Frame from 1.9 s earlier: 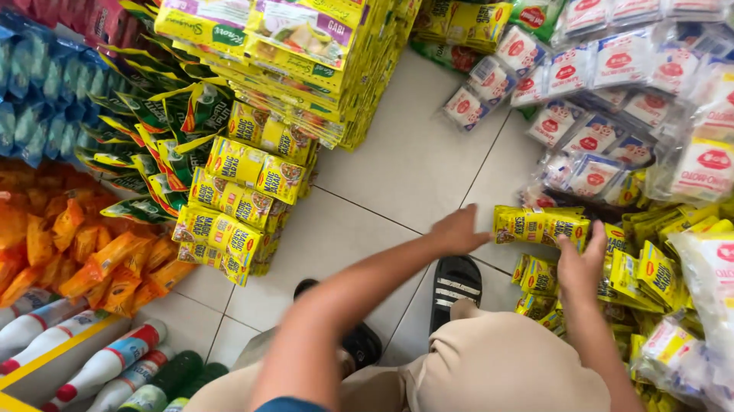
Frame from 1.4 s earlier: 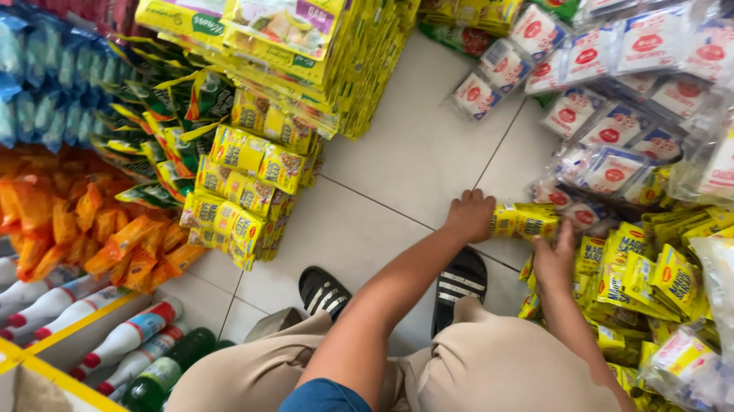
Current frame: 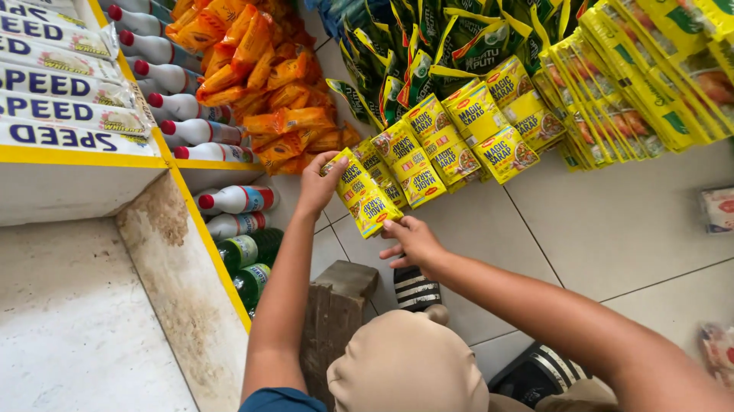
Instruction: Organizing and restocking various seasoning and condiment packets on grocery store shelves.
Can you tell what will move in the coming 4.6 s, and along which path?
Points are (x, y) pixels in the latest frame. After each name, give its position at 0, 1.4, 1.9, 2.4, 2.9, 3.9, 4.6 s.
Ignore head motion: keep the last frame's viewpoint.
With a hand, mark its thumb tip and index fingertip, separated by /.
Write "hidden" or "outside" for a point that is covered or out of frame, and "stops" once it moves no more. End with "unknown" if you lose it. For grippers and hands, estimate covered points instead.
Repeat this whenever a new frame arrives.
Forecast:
yellow Magic Sarap sachet bundle: (361, 193) (372, 182) (418, 193) stops
left hand: (346, 161)/(344, 156) (356, 159)/(340, 154) (579, 209)/(589, 156) (679, 403)/(671, 382) outside outside outside
right hand: (387, 222)/(387, 227) (395, 231)/(409, 215) outside outside/(568, 411) outside outside outside

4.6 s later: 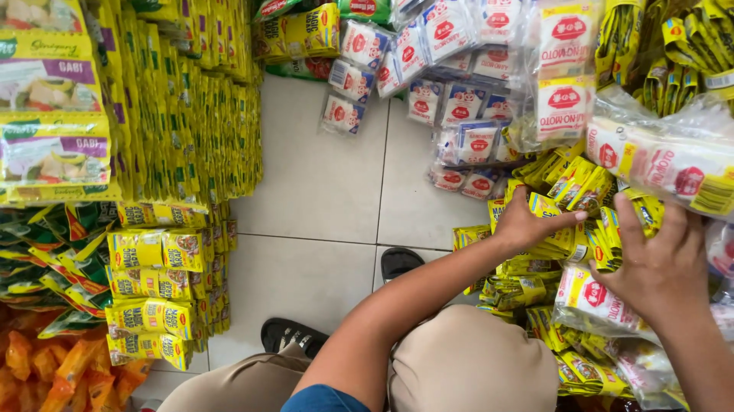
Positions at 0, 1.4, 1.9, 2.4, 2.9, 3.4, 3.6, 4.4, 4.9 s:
yellow Magic Sarap sachet bundle: (556, 223) (361, 189) (351, 204) (340, 198) (330, 202) (285, 217) (269, 253) (129, 252) (161, 225)
white and blue Ajinomoto sachet pack: hidden (386, 150) (377, 161) (359, 157) stops
left hand: (579, 219)/(532, 190) (344, 169)/(320, 156) (370, 214)/(345, 191) (357, 237)/(340, 186) (326, 228)/(316, 205) (284, 232)/(233, 213) (259, 258)/(227, 234) (82, 257)/(79, 244) (119, 224)/(113, 219)
right hand: (597, 261)/(630, 198) (388, 160)/(405, 124) (392, 178)/(394, 141) (384, 184)/(368, 164) (365, 177)/(355, 143) (343, 197)/(342, 164) (336, 261)/(309, 190) (187, 250)/(188, 233) (195, 231)/(199, 224)

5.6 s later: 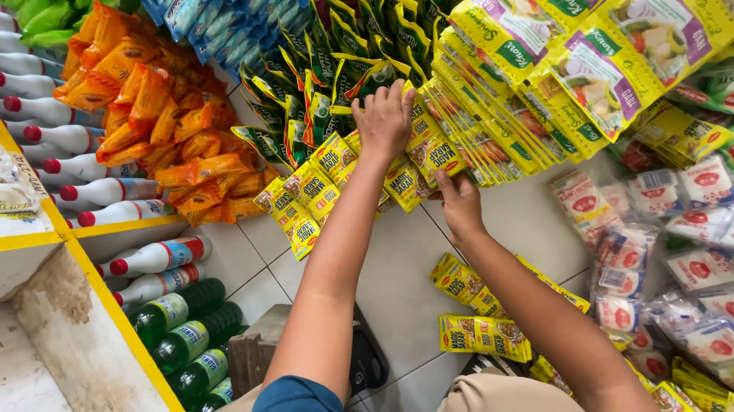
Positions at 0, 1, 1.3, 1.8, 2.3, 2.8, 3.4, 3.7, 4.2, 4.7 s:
yellow Magic Sarap sachet bundle: (681, 132) (681, 140) (649, 160) (576, 271) (430, 257) (330, 191) (388, 231) stops
yellow Magic Sarap sachet bundle: (556, 288) (556, 288) (556, 288) (556, 288) (556, 288) (556, 288) (556, 288) (550, 298) (552, 293) (414, 203)
left hand: (411, 92)/(400, 80) (661, 161)/(618, 146) (645, 183)/(608, 171) (546, 245)/(544, 254) (415, 231)/(388, 212) (330, 183)/(308, 180) (405, 213)/(380, 192) (528, 276)/(514, 259) (533, 287)/(512, 259) (390, 166)/(378, 144)
right hand: (441, 170)/(435, 167) (677, 172)/outside (660, 205)/(694, 193) (589, 314)/(626, 278) (463, 303)/(485, 254) (360, 238)/(371, 201) (464, 252)/(473, 215) (564, 322)/(592, 281) (561, 333)/(573, 284) (437, 248)/(444, 215)

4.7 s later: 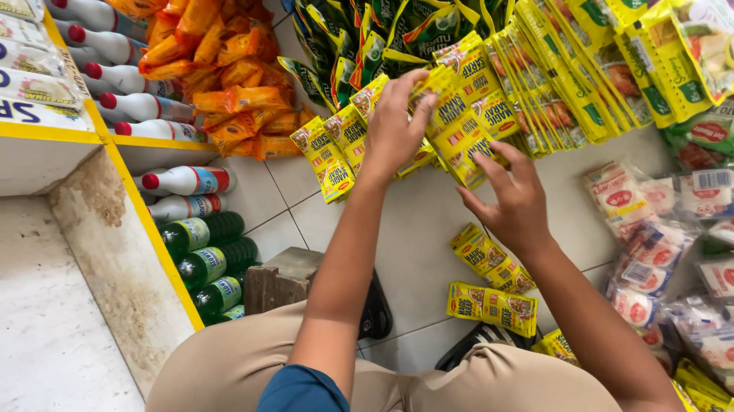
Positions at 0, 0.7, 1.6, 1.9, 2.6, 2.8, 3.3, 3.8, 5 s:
yellow Magic Sarap sachet bundle: (455, 126) (437, 112) stops
yellow Magic Sarap sachet bundle: (492, 260) (492, 260) (505, 261) (507, 257) (517, 108) (502, 87) (487, 78) (481, 86) (481, 86)
yellow Magic Sarap sachet bundle: (492, 308) (492, 308) (492, 308) (492, 308) (492, 308) (492, 308) (492, 308) (492, 308) (386, 204)
left hand: (431, 96)/(422, 72) (414, 77)/(411, 60) (488, 246)/(471, 222) (489, 239)/(477, 222) (511, 63)/(500, 32) (487, 39)/(478, 18) (478, 30)/(467, 5) (547, 240)/(534, 230) (354, 191)/(347, 164)
right hand: (463, 190)/(478, 154) (446, 170)/(453, 137) (527, 285)/(541, 270) (531, 278)/(539, 261) (537, 203)/(571, 156) (518, 178)/(558, 128) (506, 165)/(535, 119) (585, 261)/(588, 236) (422, 246)/(422, 223)

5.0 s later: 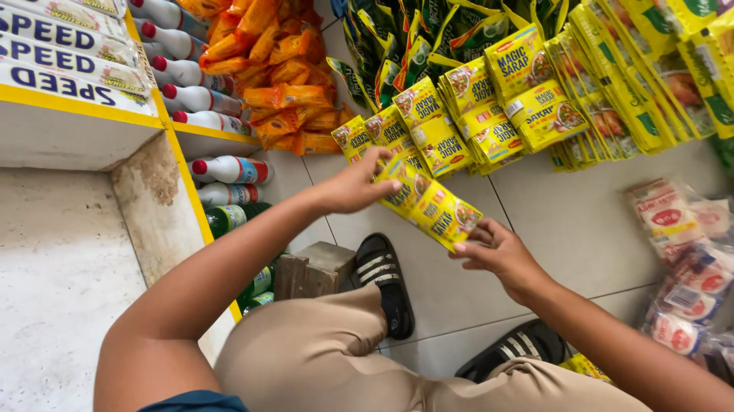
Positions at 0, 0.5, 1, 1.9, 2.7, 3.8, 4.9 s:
yellow Magic Sarap sachet bundle: (428, 204) (438, 121) (428, 134) stops
yellow Magic Sarap sachet bundle: hidden hidden (649, 365) (617, 382) (529, 302) (364, 190) (350, 175)
left hand: (399, 187)/(393, 162) (422, 95)/(427, 73) (491, 133)/(502, 86) (604, 371)/(598, 350) (521, 302)/(513, 287) (355, 172)/(356, 154) (339, 157)/(341, 141)
right hand: (463, 246)/(463, 225) (448, 192)/(456, 163) (584, 259)/(587, 223) (604, 407)/(610, 396) (563, 343)/(560, 311) (388, 221)/(391, 212) (377, 208)/(382, 202)

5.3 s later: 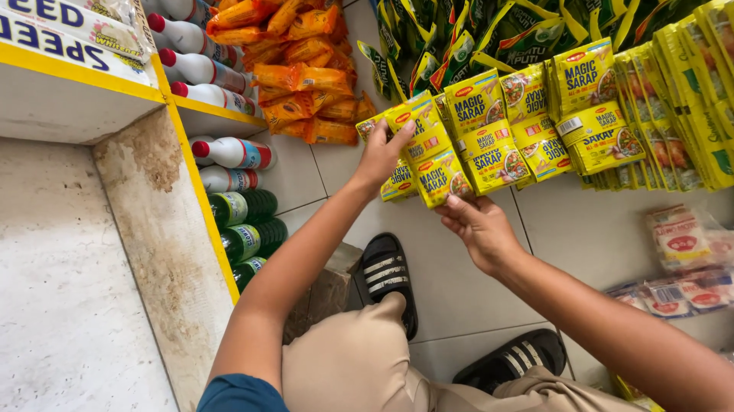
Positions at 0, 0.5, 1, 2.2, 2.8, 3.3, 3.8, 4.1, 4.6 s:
yellow Magic Sarap sachet bundle: hidden hidden hidden outside (628, 409) (634, 342) (462, 277) (372, 220) (379, 159)
left hand: (410, 124)/(413, 120) (419, 140)/(391, 111) (413, 144)/(405, 128) (642, 395)/(633, 372) outside/(607, 386) (649, 364)/(627, 312) (461, 299)/(467, 244) (358, 208)/(362, 178) (374, 122)/(370, 113)
right hand: (453, 199)/(451, 190) (460, 199)/(453, 189) (458, 205)/(449, 191) outside outside/(718, 411) (722, 393)/(719, 374) (527, 348)/(512, 276) (408, 274)/(401, 264) (388, 204)/(385, 213)

